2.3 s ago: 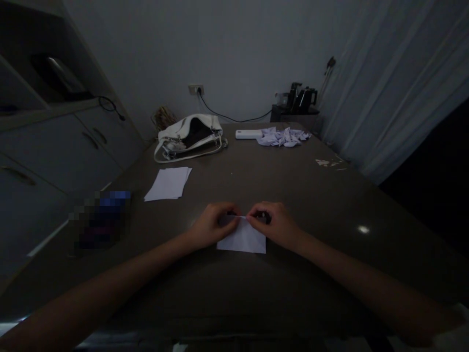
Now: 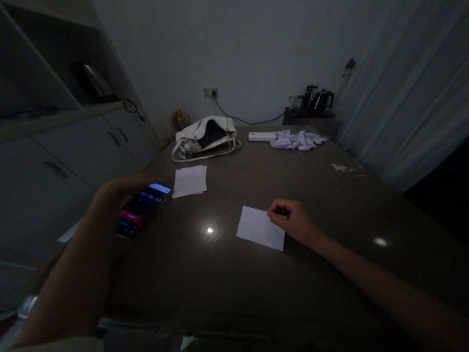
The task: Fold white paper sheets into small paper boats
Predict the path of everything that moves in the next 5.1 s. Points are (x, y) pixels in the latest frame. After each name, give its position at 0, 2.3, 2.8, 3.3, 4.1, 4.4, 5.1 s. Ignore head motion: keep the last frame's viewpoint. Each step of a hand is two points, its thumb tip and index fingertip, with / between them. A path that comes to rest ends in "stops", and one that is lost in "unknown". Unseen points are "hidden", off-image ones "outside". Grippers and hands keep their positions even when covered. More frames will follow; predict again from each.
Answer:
white paper sheet: (260, 228) (260, 229) (258, 228) (257, 228) (260, 221) (261, 223) (250, 227)
right hand: (268, 213)/(270, 218) (267, 214)/(268, 219) (264, 213)/(262, 216) (263, 213)/(262, 216) (273, 206)/(273, 209) (272, 207)/(273, 211) (262, 220)/(259, 219)

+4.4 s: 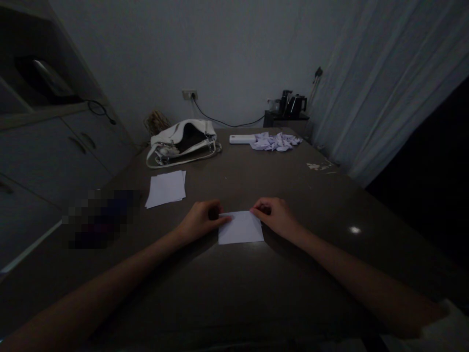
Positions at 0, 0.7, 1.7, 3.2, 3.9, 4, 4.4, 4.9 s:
white paper sheet: (240, 227) (229, 233) (236, 231) (242, 227) (239, 215) stops
left hand: (232, 219)/(221, 217) (233, 219)/(229, 219) (238, 220)/(238, 217) (240, 212)/(235, 225) (235, 200)/(231, 213) stops
right hand: (251, 210)/(253, 214) (240, 224)/(237, 224) (241, 223)/(249, 217) (244, 208)/(251, 217) (241, 197)/(248, 207) stops

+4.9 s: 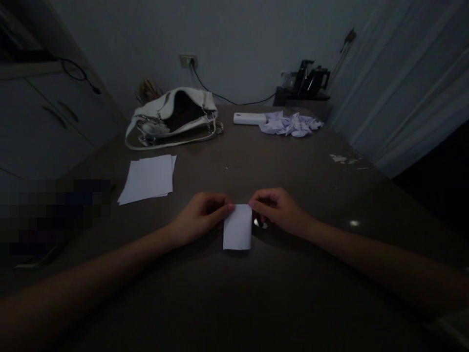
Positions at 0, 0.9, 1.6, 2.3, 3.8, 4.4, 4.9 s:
left hand: (238, 206)/(232, 219) (237, 205)/(231, 218) (235, 205)/(230, 218) (230, 212)/(236, 217) stops
right hand: (246, 204)/(251, 213) (247, 202)/(253, 212) (252, 201)/(254, 206) (259, 219)/(260, 218) (252, 214)/(246, 216) (247, 225)/(244, 220) (246, 236)/(241, 229)

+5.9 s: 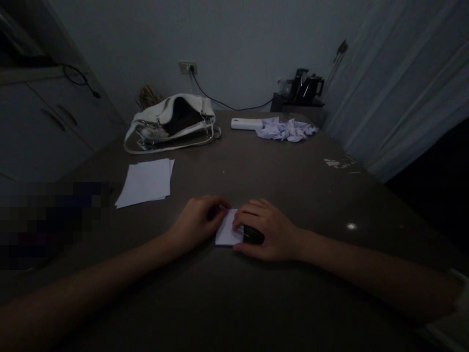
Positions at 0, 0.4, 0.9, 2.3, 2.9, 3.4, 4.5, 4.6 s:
left hand: (225, 212)/(230, 211) (224, 209)/(230, 209) (222, 209)/(229, 208) (226, 219)/(226, 223) stops
right hand: (234, 251)/(235, 232) (234, 251)/(234, 233) (233, 252)/(234, 233) (240, 227)/(242, 224) (243, 219)/(241, 218) (241, 246)/(242, 245) (245, 211)/(248, 212) (247, 207)/(249, 209)

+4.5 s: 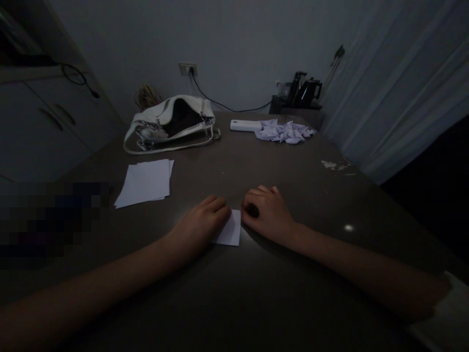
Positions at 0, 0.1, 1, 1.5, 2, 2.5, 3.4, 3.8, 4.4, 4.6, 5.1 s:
white paper sheet: (230, 229) (230, 229) (230, 229) (230, 228) (230, 229) (230, 229) (231, 225) (231, 223) (237, 215) stops
left hand: (226, 216)/(225, 221) (226, 217)/(225, 221) (225, 217)/(226, 220) (224, 216)/(226, 220) (222, 219)/(227, 220) (225, 218)/(226, 220) (219, 204)/(228, 201) (236, 229)/(237, 202) (237, 238)/(237, 199) (237, 234)/(236, 199) (237, 226)/(236, 202)
right hand: (243, 211)/(246, 212) (245, 207)/(247, 209) (242, 208)/(244, 210) (243, 207)/(245, 209) (244, 209)/(234, 211) (248, 208)/(238, 213) (237, 221)/(236, 220) (232, 241)/(229, 200) (249, 207)/(245, 204) (253, 203)/(245, 187) (254, 208)/(243, 199)

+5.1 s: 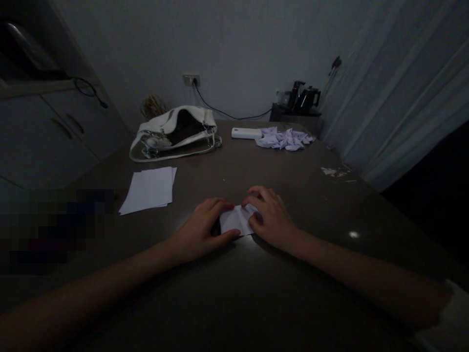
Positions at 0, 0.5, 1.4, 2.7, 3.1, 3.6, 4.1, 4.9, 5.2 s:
white paper sheet: (239, 221) (236, 228) (241, 231) (241, 232) (241, 233) (241, 232) (238, 231) (234, 231) (234, 230)
left hand: (238, 233)/(236, 209) (230, 223)/(230, 208) (232, 232)/(239, 229) (233, 233)/(239, 231) (232, 230)/(240, 232) (231, 230)/(240, 233) (230, 219)/(233, 219) (237, 211)/(238, 212) (232, 218)/(228, 218)
right hand: (255, 215)/(243, 207) (242, 223)/(238, 221) (245, 217)/(241, 214) (245, 217)/(238, 215) (241, 221)/(240, 217) (238, 223)/(240, 216) (238, 225)/(239, 210) (237, 225)/(245, 210) (238, 225)/(244, 211)

